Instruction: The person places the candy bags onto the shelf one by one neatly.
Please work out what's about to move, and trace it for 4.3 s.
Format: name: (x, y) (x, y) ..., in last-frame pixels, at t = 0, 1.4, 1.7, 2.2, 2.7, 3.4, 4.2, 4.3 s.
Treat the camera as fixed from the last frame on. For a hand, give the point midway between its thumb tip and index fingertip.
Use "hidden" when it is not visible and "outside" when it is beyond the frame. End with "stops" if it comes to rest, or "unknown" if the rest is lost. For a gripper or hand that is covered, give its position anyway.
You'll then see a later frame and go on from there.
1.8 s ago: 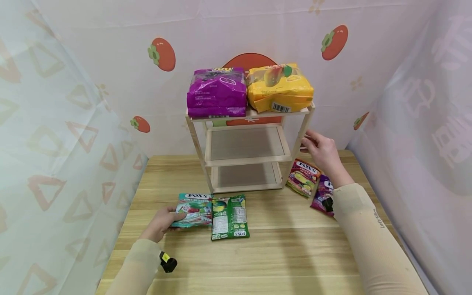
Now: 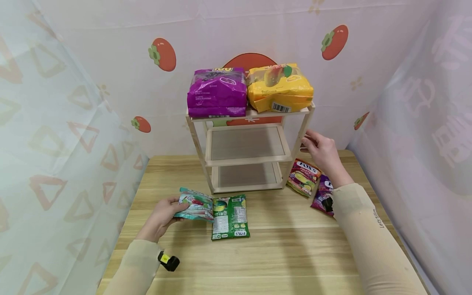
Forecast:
teal Fox's mint candy bag: (195, 206) (213, 199) (215, 197) (219, 191) (221, 182) (221, 174) stops
left hand: (183, 202) (198, 195) (200, 193) (204, 188) (205, 180) (205, 172) stops

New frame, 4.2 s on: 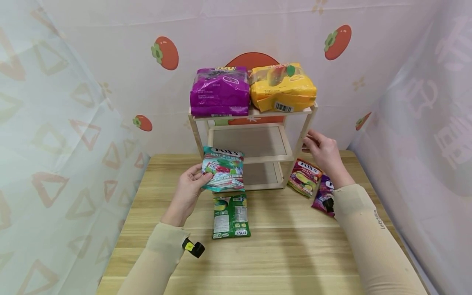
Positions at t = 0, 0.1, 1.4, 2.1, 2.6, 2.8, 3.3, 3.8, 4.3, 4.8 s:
teal Fox's mint candy bag: (223, 170) (223, 170) (226, 165) (226, 162) (226, 161) (226, 160) (226, 158) (227, 154) stops
left hand: (206, 169) (207, 169) (208, 168) (205, 165) (214, 170) (215, 170) (214, 168) (215, 164) (217, 163) (223, 166)

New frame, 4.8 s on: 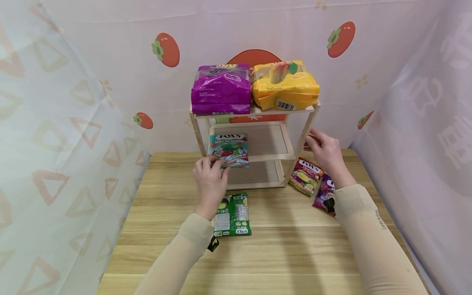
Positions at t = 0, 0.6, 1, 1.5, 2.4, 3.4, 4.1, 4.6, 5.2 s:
left hand: (224, 165) (226, 163) (225, 160) (226, 157) (225, 164) (205, 161) (197, 149) (198, 145) (198, 144)

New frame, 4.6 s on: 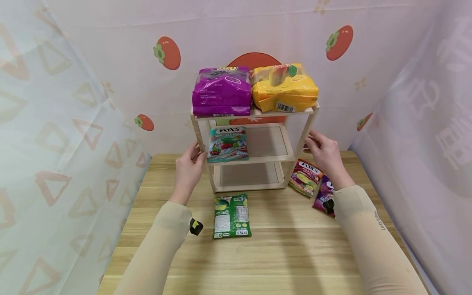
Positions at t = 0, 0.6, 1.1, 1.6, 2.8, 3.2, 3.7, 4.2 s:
right hand: (303, 135) (302, 135) (303, 135) (308, 142) (324, 167) (330, 174) (340, 180) (344, 188)

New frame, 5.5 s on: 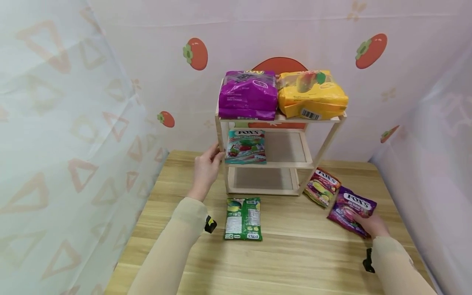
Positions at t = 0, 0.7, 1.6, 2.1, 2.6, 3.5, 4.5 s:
purple Fox's berries candy bag: (352, 211) (352, 211) (351, 209) (352, 209) (351, 207) (350, 203) (350, 199)
right hand: (361, 218) (362, 219) (364, 217) (365, 216) (363, 214) (359, 204) (356, 201)

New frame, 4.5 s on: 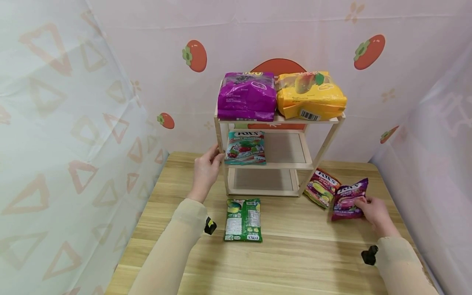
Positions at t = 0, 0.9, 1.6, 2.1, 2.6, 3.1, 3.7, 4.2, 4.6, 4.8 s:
purple Fox's berries candy bag: (350, 200) (345, 191) (339, 193) (334, 200) (330, 207) (326, 207) (317, 201) (312, 197) (308, 193) (307, 191)
right hand: (356, 202) (353, 195) (346, 195) (341, 200) (339, 206) (333, 207) (330, 203) (326, 198) (324, 196) (324, 195)

